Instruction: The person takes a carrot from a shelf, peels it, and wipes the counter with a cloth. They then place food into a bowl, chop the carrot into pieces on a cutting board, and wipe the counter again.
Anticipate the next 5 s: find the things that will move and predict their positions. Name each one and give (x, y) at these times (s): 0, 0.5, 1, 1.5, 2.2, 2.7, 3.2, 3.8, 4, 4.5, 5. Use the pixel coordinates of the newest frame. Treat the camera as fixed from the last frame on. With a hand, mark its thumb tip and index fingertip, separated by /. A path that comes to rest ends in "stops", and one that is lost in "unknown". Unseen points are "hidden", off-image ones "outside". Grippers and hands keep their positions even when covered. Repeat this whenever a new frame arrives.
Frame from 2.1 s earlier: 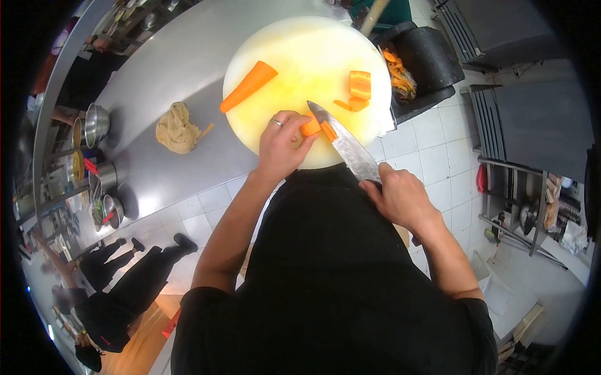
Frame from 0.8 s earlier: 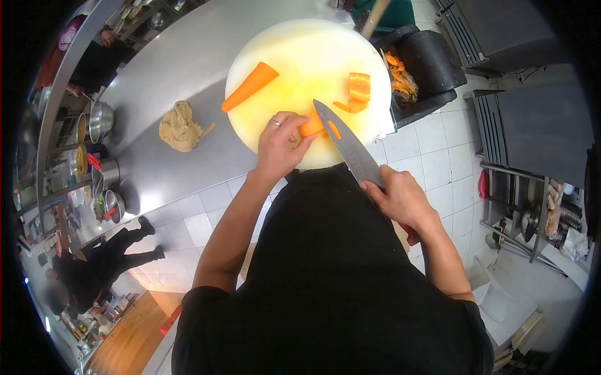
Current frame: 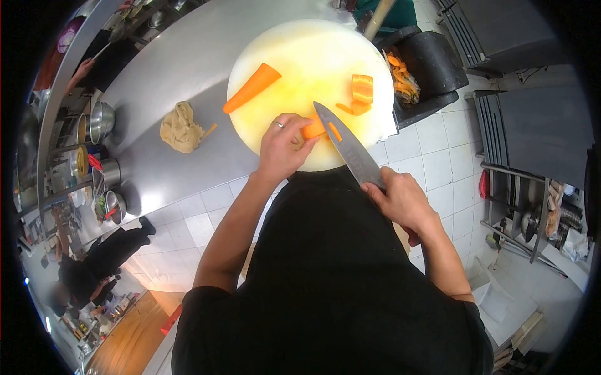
chef's knife with red handle: (359, 160) (359, 160) (354, 160) (366, 157) (351, 151) (355, 143) (351, 138) (369, 141) (357, 149) (353, 128) (361, 143)
short carrot chunk: (313, 129) (313, 128) (313, 128) (312, 127) (294, 118) (291, 123) (292, 125) (294, 127) (288, 131) (278, 133) (298, 133)
left hand: (315, 139)/(312, 124) (314, 139)/(311, 124) (315, 139)/(312, 124) (314, 138)/(308, 120) (287, 125)/(287, 115) (289, 134)/(287, 111) (329, 145)/(317, 97) (292, 137)/(286, 123) (287, 141)/(281, 127) (279, 142)/(270, 130) (296, 145)/(291, 120)
right hand: (366, 186)/(386, 189) (366, 185)/(385, 188) (356, 180)/(375, 184) (365, 178)/(379, 187) (361, 175)/(377, 172) (364, 168)/(378, 167) (361, 164)/(374, 161) (383, 164)/(392, 161) (374, 170)/(383, 165) (369, 148)/(379, 145) (378, 164)/(386, 157)

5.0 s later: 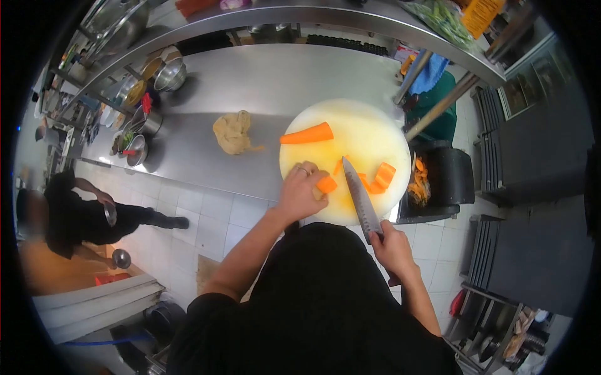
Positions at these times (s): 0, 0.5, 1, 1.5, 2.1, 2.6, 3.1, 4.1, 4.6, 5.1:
chef's knife with red handle: (366, 214) (365, 227) (360, 228) (361, 227) (360, 224) (360, 218) (360, 226) (372, 219) (378, 218) (388, 135)
left hand: (320, 193)/(327, 173) (326, 192)/(331, 173) (327, 193)/(328, 174) (327, 192)/(328, 175) (329, 191)/(328, 174) (328, 191)/(328, 174) (326, 191)/(326, 174) (320, 185)/(319, 173) (362, 199)/(366, 165) (316, 194)/(313, 165)
right hand: (372, 234)/(380, 232) (370, 248)/(378, 247) (364, 249)/(374, 248) (366, 247)/(375, 248) (365, 246)/(375, 246) (370, 239)/(378, 239) (364, 244)/(372, 246) (372, 236)/(379, 235) (381, 234)/(384, 240) (399, 154)/(403, 144)

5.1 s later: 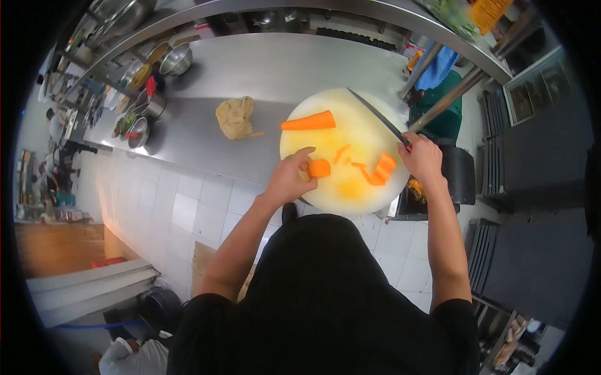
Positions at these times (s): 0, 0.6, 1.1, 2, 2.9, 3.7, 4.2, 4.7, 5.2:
chef's knife with red handle: (391, 127) (371, 125) (371, 125) hidden hidden hidden hidden hidden hidden
blue-grey cloth: hidden hidden (97, 117) (97, 117) (97, 117) (96, 118) (79, 131) (94, 124) (94, 123)
left hand: (314, 181)/(313, 152) (256, 195)/(252, 180) (149, 205)/(148, 213) (169, 257)/(174, 261) (114, 223)/(117, 228) (91, 188)/(93, 189) (73, 132)/(79, 132) (73, 135)/(78, 134) (77, 133)/(79, 132)
right hand: (402, 147)/(406, 137) (304, 164)/(305, 151) (166, 198)/(168, 190) (57, 202)/(56, 202) (104, 168)/(108, 163) (93, 125)/(95, 118) (77, 135)/(80, 131) (90, 130)/(92, 123) (90, 130)/(92, 122)

